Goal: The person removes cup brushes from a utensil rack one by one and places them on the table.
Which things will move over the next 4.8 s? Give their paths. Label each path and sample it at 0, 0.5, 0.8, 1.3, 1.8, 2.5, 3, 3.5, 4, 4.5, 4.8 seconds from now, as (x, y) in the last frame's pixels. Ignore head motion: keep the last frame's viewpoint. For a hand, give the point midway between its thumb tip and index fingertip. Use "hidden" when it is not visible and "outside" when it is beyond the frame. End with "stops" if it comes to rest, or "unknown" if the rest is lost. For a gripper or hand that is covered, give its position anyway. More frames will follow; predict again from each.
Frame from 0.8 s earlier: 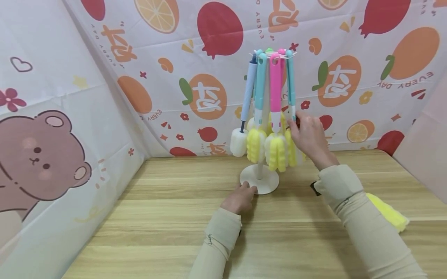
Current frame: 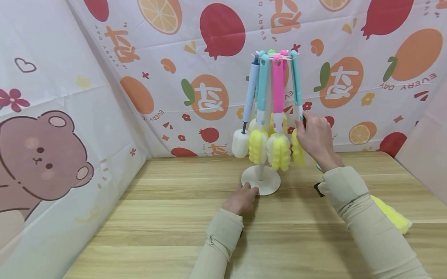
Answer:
teal-handled cup brush with yellow sponge: (299, 111) (301, 111) (302, 111) (303, 111) (303, 110) (303, 110) (308, 114) (308, 119) (311, 122) (311, 124) (311, 126)
right hand: (287, 121) (289, 122) (289, 121) (290, 121) (291, 120) (291, 120) (295, 123) (295, 128) (297, 130) stops

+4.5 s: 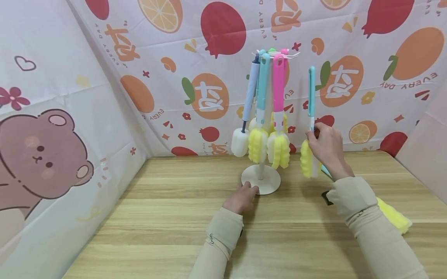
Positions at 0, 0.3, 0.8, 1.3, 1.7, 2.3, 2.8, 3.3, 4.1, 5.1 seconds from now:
teal-handled cup brush with yellow sponge: (312, 123) (311, 125) (311, 129) (312, 133) (312, 135) (312, 137) (312, 139) (312, 142) (312, 148) (310, 158)
right hand: (299, 131) (299, 132) (299, 136) (299, 137) (299, 139) (298, 143) (299, 145) (299, 147) (299, 151) (298, 158)

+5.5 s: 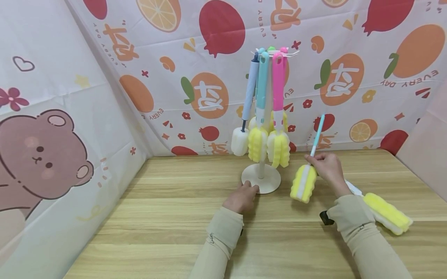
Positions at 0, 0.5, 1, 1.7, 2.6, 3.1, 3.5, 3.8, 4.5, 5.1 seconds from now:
teal-handled cup brush with yellow sponge: (311, 159) (311, 163) (311, 166) (310, 172) (310, 177) (310, 180) stops
right hand: (298, 159) (298, 163) (298, 168) (298, 172) (298, 176) (296, 181) (296, 182) (297, 182) (304, 181) (300, 171)

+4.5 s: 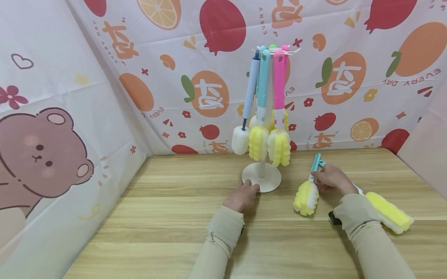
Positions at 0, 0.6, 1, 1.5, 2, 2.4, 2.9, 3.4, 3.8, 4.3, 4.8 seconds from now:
right hand: (305, 180) (300, 170) (299, 165) (297, 160) (295, 157) (295, 154) (295, 151) (293, 147) (292, 144) (291, 141) (289, 139)

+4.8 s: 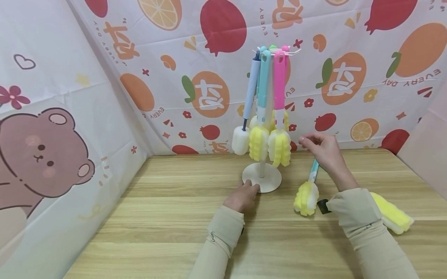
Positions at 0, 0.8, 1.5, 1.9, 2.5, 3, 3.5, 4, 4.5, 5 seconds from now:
right hand: (289, 139) (285, 132) (280, 130) (276, 128) (270, 125) (268, 125) (268, 126) (270, 127) (272, 128) (275, 129)

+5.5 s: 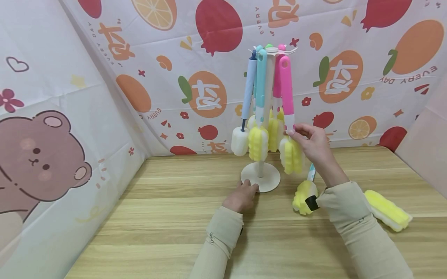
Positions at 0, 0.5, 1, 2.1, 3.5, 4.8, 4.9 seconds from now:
pink-handled cup brush with yellow sponge: (288, 115) (293, 118) (294, 126) (299, 134) (298, 146) (295, 156) (295, 156)
right hand: (277, 130) (281, 132) (284, 134) (288, 137) (286, 147) (284, 150) (284, 151)

